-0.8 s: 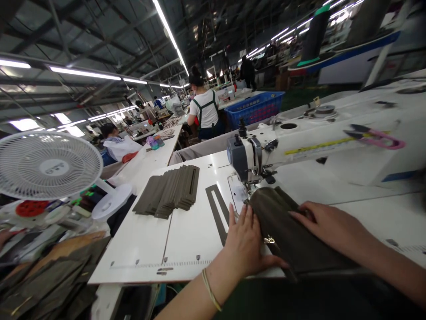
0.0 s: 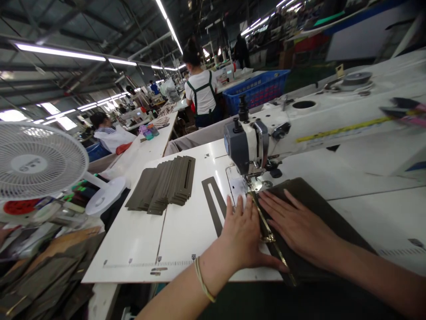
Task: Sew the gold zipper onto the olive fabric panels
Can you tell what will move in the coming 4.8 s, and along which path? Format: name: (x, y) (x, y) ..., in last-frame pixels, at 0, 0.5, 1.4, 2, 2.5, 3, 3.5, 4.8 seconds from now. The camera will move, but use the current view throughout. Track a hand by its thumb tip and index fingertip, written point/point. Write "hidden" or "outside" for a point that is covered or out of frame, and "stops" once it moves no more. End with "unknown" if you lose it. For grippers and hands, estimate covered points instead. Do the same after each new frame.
olive fabric panels with gold zipper: (305, 231) (303, 230) (304, 229) (304, 228) (308, 234) (306, 227) (302, 222) (305, 228)
slotted olive zipper facing strip: (216, 206) (216, 206) (243, 239) (254, 276) (275, 241) (276, 232) (275, 220) (270, 230)
left hand: (290, 270)/(258, 200) (271, 242)/(261, 230) (253, 284)/(240, 234) (237, 266)/(246, 246) (253, 217)/(260, 208) (254, 217)/(258, 212) (245, 216)/(259, 204) (256, 217)/(260, 207)
right hand: (279, 214)/(259, 196) (274, 218)/(260, 198) (264, 219)/(253, 204) (267, 211)/(253, 197) (275, 224)/(258, 203) (270, 218)/(255, 198) (263, 213)/(253, 196) (274, 224)/(258, 201)

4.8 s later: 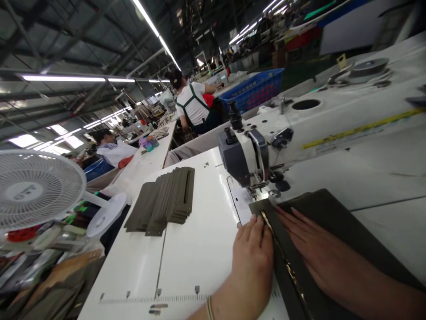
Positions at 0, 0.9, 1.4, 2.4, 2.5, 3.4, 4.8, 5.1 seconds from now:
olive fabric panels with gold zipper: (329, 253) (308, 218) (312, 219) (319, 224) (316, 225) (323, 221) (306, 198) (303, 195)
slotted olive zipper facing strip: (285, 262) (278, 232) (278, 237) (274, 229) (276, 227) (275, 227) (267, 206) (262, 200)
left hand: (266, 238)/(270, 225) (261, 212)/(265, 207) (262, 212)/(265, 208) (256, 213)/(261, 205) (260, 222)/(266, 210) (272, 236)/(272, 226) (257, 207)/(260, 205) (256, 218)/(261, 204)
right hand: (288, 246)/(266, 220) (282, 221)/(259, 198) (284, 221)/(263, 199) (297, 268)/(280, 261) (310, 278)/(286, 272) (308, 284)/(284, 268) (283, 231)/(266, 227) (278, 220)/(269, 219)

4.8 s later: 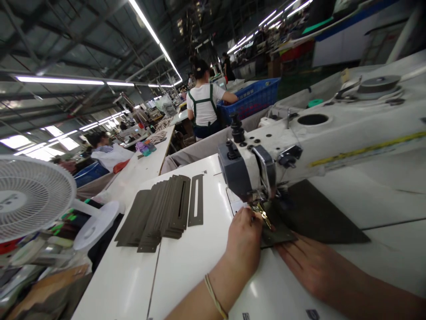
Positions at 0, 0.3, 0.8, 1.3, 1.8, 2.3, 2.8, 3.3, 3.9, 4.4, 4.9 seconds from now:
olive fabric panels with gold zipper: (311, 216) (308, 212) (298, 213) (303, 210) (302, 211) (298, 215) (307, 212) (308, 210) (303, 205) (299, 205) (299, 205)
slotted olive zipper facing strip: (270, 222) (265, 216) (266, 225) (273, 218) (274, 217) (273, 223) (271, 220) (271, 217) (269, 212) (268, 215) (266, 215)
left hand: (259, 223)/(262, 220) (258, 235)/(263, 219) (256, 239)/(264, 224) (262, 237)/(269, 224) (268, 236)/(271, 226) (265, 238)/(271, 222) (263, 235)/(276, 230) (265, 234)/(272, 229) (266, 223)/(268, 222) (264, 235)/(269, 229) (264, 234)/(269, 232)
right hand: (289, 254)/(270, 246) (283, 241)/(272, 237) (276, 209)/(270, 213) (273, 200)/(274, 203) (272, 200)/(275, 198) (273, 202)/(274, 204) (289, 250)/(272, 245) (289, 250)/(274, 247) (281, 233)/(270, 236) (296, 254)/(282, 252) (287, 233)/(270, 225)

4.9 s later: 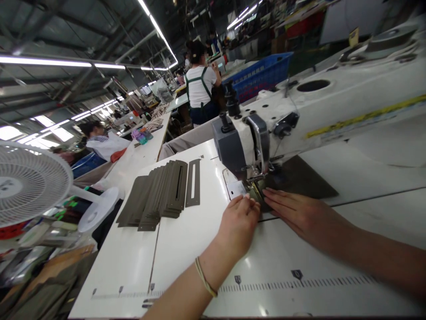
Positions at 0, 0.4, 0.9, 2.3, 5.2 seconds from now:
olive fabric panels with gold zipper: (292, 182) (292, 183) (290, 182) (286, 175) hidden
left hand: (257, 210)/(262, 208) (256, 209)/(260, 207) (250, 203)/(257, 203) (251, 196)/(254, 199) unknown
right hand: (278, 209)/(263, 203) (278, 207)/(264, 203) (272, 219)/(262, 208) (265, 189)/(256, 191) unknown

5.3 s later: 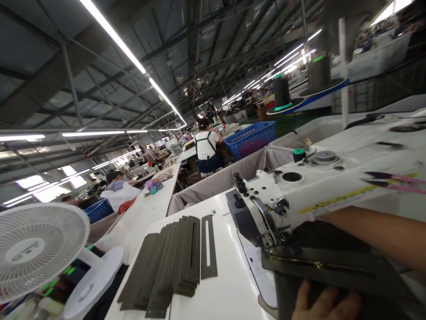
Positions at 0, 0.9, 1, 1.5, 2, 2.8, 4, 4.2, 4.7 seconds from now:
olive fabric panels with gold zipper: hidden (366, 308) (363, 312) (361, 308) (353, 305) (358, 309) (358, 309) (357, 309) (346, 301)
slotted olive zipper facing strip: hidden (323, 251) (317, 254) (313, 257) (326, 250) (331, 249) (324, 238) (320, 237) (316, 236)

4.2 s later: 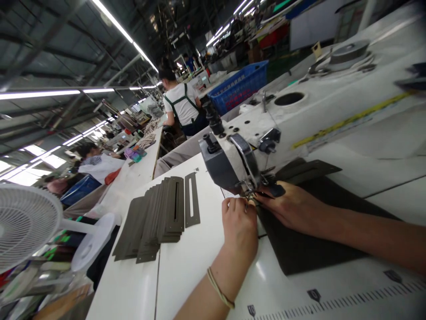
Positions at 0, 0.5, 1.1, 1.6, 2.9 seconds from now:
olive fabric panels with gold zipper: (319, 231) (311, 226) (307, 217) (293, 250) (317, 253)
slotted olive zipper facing strip: (298, 177) (294, 176) (290, 176) (284, 243) (298, 241)
left hand: (252, 205)/(252, 208) (249, 205)/(251, 210) (245, 203)/(248, 207) (255, 250)/(266, 249) (250, 206)/(253, 206)
right hand: (267, 202)/(256, 202) (264, 200)/(251, 201) (261, 198)/(252, 201) (327, 265)/(312, 270) unknown

